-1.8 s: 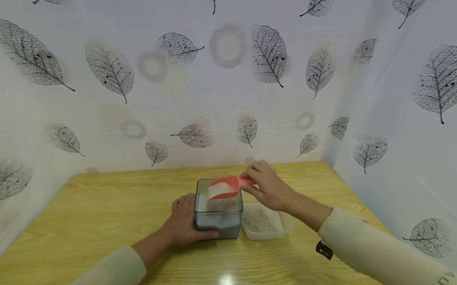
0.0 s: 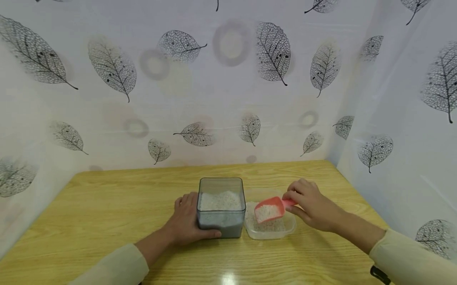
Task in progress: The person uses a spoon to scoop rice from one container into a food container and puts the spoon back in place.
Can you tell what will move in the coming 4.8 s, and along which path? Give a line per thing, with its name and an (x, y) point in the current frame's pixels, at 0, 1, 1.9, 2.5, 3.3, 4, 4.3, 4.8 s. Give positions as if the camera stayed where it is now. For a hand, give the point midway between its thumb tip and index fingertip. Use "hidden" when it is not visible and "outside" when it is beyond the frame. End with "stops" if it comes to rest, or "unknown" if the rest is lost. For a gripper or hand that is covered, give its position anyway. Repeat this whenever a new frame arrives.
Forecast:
red plastic scoop: (273, 208) (279, 190) (247, 179) (222, 194) (218, 199) stops
right hand: (284, 207) (290, 187) (258, 176) (230, 185) (225, 196) stops

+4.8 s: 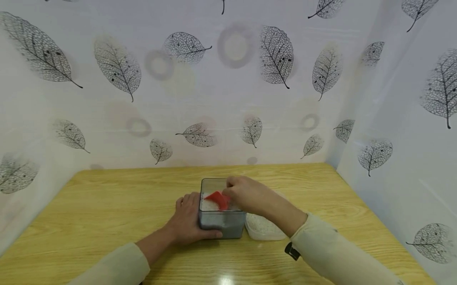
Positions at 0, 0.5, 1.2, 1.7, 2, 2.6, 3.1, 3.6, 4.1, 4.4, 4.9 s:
red plastic scoop: (220, 200) (221, 197) (228, 191) (241, 178) (254, 175) (288, 187) (301, 204) (305, 205) (296, 196) (283, 178) (249, 177)
right hand: (226, 199) (227, 198) (238, 190) (254, 178) (268, 175) (301, 189) (313, 204) (317, 204) (308, 195) (297, 180) (258, 168)

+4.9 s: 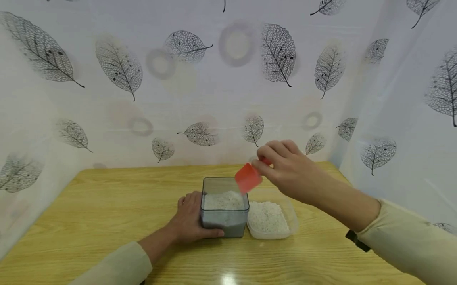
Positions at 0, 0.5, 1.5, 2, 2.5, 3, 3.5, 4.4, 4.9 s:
red plastic scoop: (250, 177) (237, 195) (233, 205) (234, 205) (233, 205) (229, 203) (228, 201) stops
right hand: (259, 167) (241, 179) (236, 200) (234, 198) (233, 200) (230, 200) (230, 199) (228, 197) (226, 195)

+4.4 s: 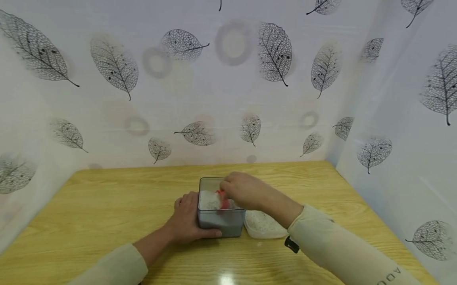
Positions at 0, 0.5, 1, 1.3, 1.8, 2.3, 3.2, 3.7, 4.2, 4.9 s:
red plastic scoop: (224, 199) (222, 199) (220, 197) (221, 197) (221, 197) (227, 194) (244, 176) (267, 175) (279, 185) (282, 190)
right hand: (225, 197) (223, 195) (223, 191) (228, 192) (231, 192) (238, 189) (259, 174) (281, 174) (293, 184) (294, 189)

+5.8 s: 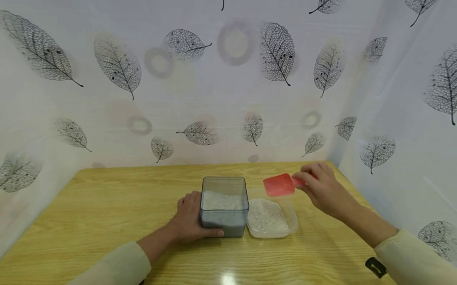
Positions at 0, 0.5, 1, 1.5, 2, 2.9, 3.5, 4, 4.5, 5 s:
red plastic scoop: (282, 184) (263, 177) (240, 190) (228, 202) (223, 204) (224, 201) (224, 196) (233, 186) (252, 177) (272, 184)
right hand: (295, 184) (277, 174) (250, 185) (234, 200) (228, 205) (228, 201) (235, 194) (247, 186) (267, 179) (287, 187)

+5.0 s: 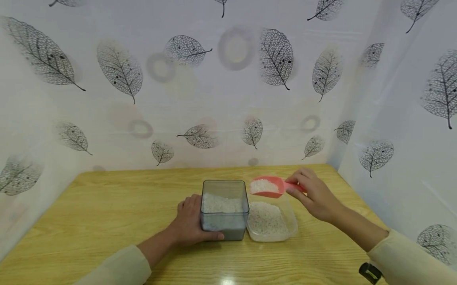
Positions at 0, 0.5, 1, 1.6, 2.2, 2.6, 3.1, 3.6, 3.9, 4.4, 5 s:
red plastic scoop: (272, 187) (276, 206) (280, 213) (282, 216) (278, 196) (269, 176) (236, 189) (228, 198) (224, 202) (220, 201) (220, 198)
right hand: (286, 190) (288, 206) (290, 212) (291, 213) (292, 192) (284, 173) (245, 182) (234, 192) (232, 203) (227, 202) (228, 196)

